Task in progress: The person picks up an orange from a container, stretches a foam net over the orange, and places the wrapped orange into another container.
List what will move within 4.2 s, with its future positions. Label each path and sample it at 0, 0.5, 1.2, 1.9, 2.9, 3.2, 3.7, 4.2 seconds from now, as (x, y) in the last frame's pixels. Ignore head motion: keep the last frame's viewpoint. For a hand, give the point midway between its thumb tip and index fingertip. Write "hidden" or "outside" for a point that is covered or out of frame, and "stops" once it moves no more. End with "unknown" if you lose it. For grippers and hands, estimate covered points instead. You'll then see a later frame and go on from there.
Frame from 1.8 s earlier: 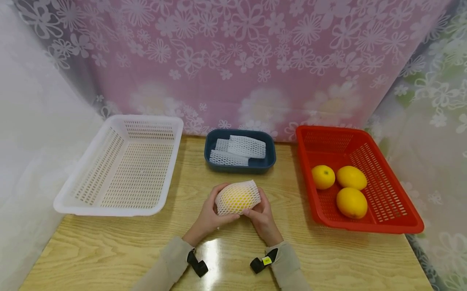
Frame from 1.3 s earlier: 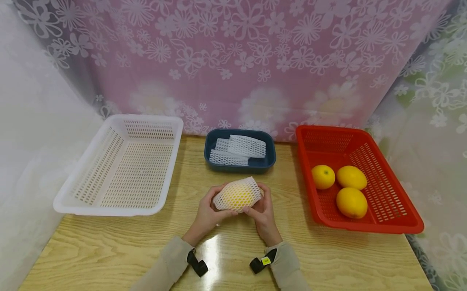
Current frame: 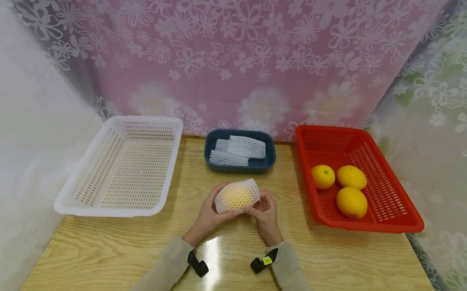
orange wrapped in white foam net: (236, 197) (238, 200) (238, 206) (233, 205) (225, 201) (222, 200) (180, 188) (143, 134)
left hand: (238, 197) (231, 193) (236, 195) (240, 200) (236, 199) (232, 197) (194, 189) (152, 136)

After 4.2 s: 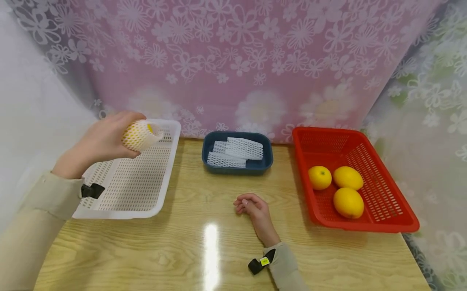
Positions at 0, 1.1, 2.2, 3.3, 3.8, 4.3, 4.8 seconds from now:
orange wrapped in white foam net: (141, 136) (159, 148) (160, 150) (154, 149) stops
left hand: (149, 138) (164, 148) (167, 150) (223, 177) (247, 204) (250, 209) (249, 210)
right hand: (245, 199) (244, 199) (244, 200) (244, 199) (252, 197) (277, 190) (330, 158)

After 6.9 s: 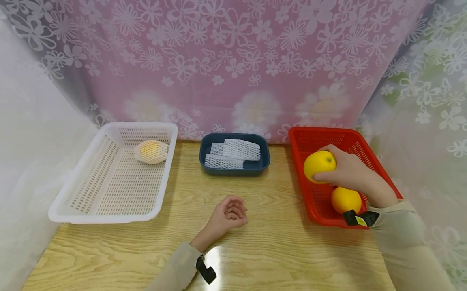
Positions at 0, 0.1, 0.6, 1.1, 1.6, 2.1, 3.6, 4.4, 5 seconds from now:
orange: (320, 167) (313, 168) (268, 191) (243, 208) (239, 212) (237, 214) (236, 215) stops
white foam net sleeve: (242, 150) (242, 150) (242, 150) (242, 150) (242, 150) (242, 150) (242, 150) (237, 150) (242, 137)
left hand: (250, 209) (249, 207) (243, 204) (248, 208) (252, 213) (250, 213) (252, 214) (252, 214) (240, 200)
right hand: (318, 168) (312, 168) (268, 192) (242, 209) (241, 211) (258, 197) (254, 163) (247, 151) (255, 139)

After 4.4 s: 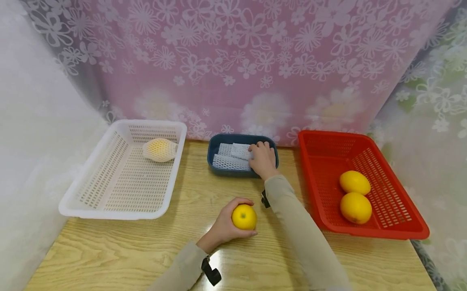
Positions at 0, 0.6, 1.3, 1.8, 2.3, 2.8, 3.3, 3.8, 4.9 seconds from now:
white foam net sleeve: (245, 151) (251, 139) (252, 143) (242, 184) (264, 217) (261, 226) (265, 223) (267, 230) (256, 223)
left hand: (259, 217) (247, 202) (242, 181) (249, 180) (263, 197) (258, 204) (256, 212) (262, 228) (251, 209)
right hand: (254, 153) (263, 141) (267, 151) (254, 196) (266, 207) (264, 203) (273, 204) (275, 196) unknown

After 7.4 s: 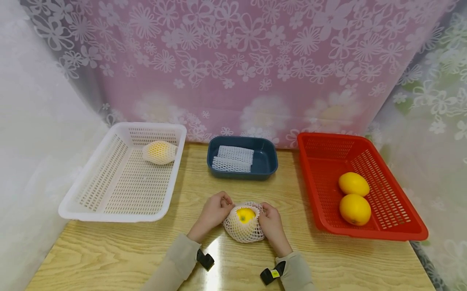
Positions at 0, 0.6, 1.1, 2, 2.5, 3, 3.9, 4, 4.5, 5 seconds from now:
orange: (244, 221) (244, 221) (245, 221) (244, 220) (237, 211) (235, 209) (241, 206) stops
white foam net sleeve: (244, 225) (244, 226) (247, 225) (246, 226) (243, 217) (238, 215) (242, 210) stops
left hand: (238, 204) (247, 195) (256, 217) (255, 220) (250, 206) (246, 203) stops
right hand: (261, 209) (262, 211) (263, 212) (261, 207) (256, 205) (249, 208) (255, 203) stops

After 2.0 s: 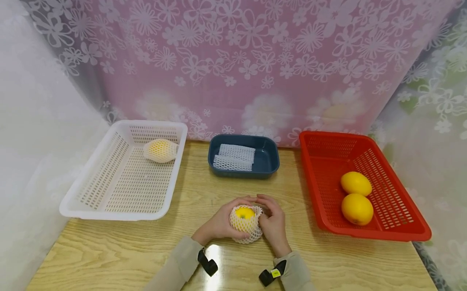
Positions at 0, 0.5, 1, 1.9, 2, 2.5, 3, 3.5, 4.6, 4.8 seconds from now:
orange: (245, 220) (239, 211) (236, 209) (242, 206) stops
white foam net sleeve: (247, 225) (244, 216) (239, 214) (243, 209) (243, 209) (242, 210) (242, 207) stops
left hand: (256, 220) (251, 205) (247, 202) (250, 201) (250, 201) (247, 201) (248, 202) (249, 199) (251, 203) (251, 203)
right hand: (262, 206) (257, 205) (251, 207) (256, 202) stops

